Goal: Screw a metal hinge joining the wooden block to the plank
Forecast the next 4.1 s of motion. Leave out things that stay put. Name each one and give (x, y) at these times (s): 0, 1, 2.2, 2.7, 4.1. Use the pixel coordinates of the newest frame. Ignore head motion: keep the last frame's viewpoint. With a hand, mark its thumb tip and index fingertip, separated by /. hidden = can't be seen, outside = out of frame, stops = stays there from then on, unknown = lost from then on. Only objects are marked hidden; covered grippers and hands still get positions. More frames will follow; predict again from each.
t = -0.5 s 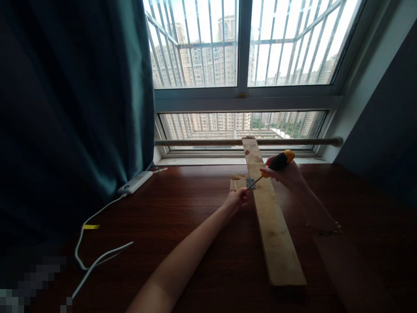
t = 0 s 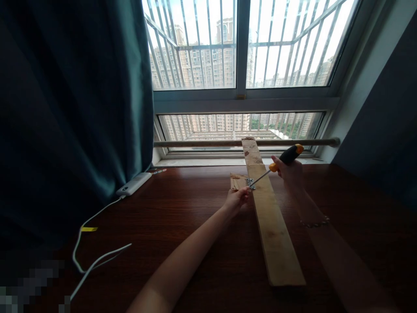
yellow and black screwdriver: (277, 165) (274, 185) (281, 194) stops
right hand: (273, 157)/(276, 165) (269, 188)/(275, 187) (248, 187)/(249, 186) (255, 173)/(255, 172) (252, 175)/(252, 176)

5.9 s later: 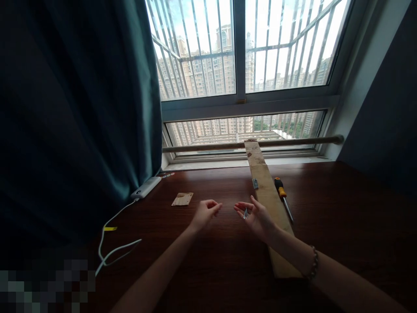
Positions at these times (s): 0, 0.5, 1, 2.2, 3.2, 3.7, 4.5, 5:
yellow and black screwdriver: (282, 194) (282, 194) (282, 194) (282, 190) (231, 160) (238, 162) (241, 162) (244, 163)
first bunch of metal screws: (246, 213) (246, 216) hidden hidden (199, 194) stops
left hand: (221, 205)/(217, 208) (248, 213)/(247, 214) (246, 213)/(245, 213) unknown
right hand: (250, 196)/(245, 202) (248, 201)/(238, 202) (248, 206)/(238, 197) (276, 185)/(280, 184) (270, 174)/(269, 174) (266, 181)/(258, 188) stops

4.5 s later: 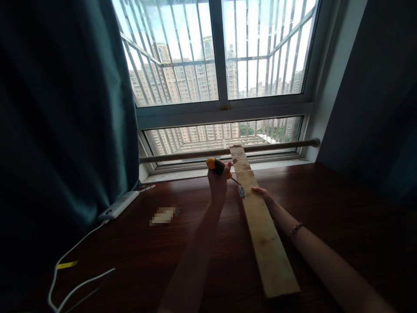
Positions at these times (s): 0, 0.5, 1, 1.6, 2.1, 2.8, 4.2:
left hand: (231, 165)/(225, 167) (235, 166)/(229, 169) (235, 166)/(229, 168) (240, 171)/(228, 167) (237, 169)/(231, 160) (235, 168)/(230, 161) (233, 172)/(225, 162)

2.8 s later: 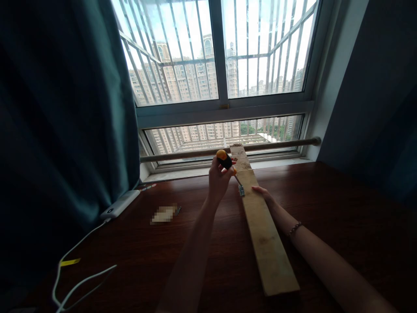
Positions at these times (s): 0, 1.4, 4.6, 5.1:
yellow and black screwdriver: (231, 168) (227, 172) (231, 213) (236, 207)
left hand: (235, 167)/(230, 160) (233, 171)/(224, 161) (239, 195)/(237, 198) (242, 192)/(239, 194)
right hand: (253, 189)/(245, 197) (254, 188)/(244, 196) (252, 186)/(254, 183) (242, 194)/(244, 193)

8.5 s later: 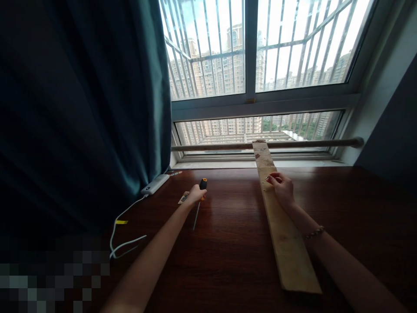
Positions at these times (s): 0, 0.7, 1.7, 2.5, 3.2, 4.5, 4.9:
yellow and black screwdriver: (201, 197) (215, 197) stops
second bunch of metal screws: (268, 179) (268, 179) (266, 180) (237, 206) (237, 209) (238, 213) (222, 198)
left hand: (207, 191)/(206, 193) (222, 192)/(215, 192) (194, 197)/(192, 199) (235, 208)/(235, 206) (240, 214)/(239, 213) (241, 216)/(241, 214) (223, 199)/(222, 198)
right hand: (269, 175)/(270, 175) (268, 175)/(269, 175) (268, 176)/(269, 176) (242, 206)/(241, 204) (238, 209)/(239, 207) (238, 210)/(238, 208) (240, 205)/(241, 197)

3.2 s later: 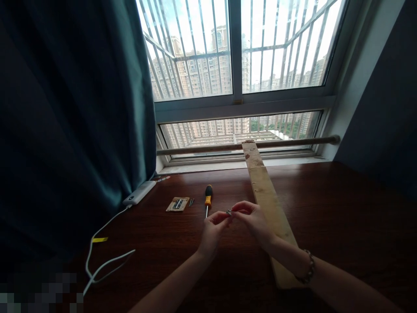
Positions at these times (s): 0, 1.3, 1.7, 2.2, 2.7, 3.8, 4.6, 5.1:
long wooden plank: (269, 210) (269, 210) (269, 210) (269, 210) (269, 210) (269, 218) hidden hidden
second bunch of metal screws: (229, 213) (231, 217) (214, 202) (204, 202) (196, 201) stops
left hand: (234, 218)/(232, 217) (235, 220)/(234, 217) (215, 203)/(214, 202) (196, 204)/(195, 203) (196, 201)/(195, 201) (255, 204)/(252, 209) unknown
right hand: (231, 214)/(232, 211) (231, 214)/(231, 212) (232, 209)/(233, 200) (239, 203)/(237, 199) (246, 198)/(243, 196) (282, 219)/(272, 219) (279, 218)/(271, 224) (279, 218)/(272, 224)

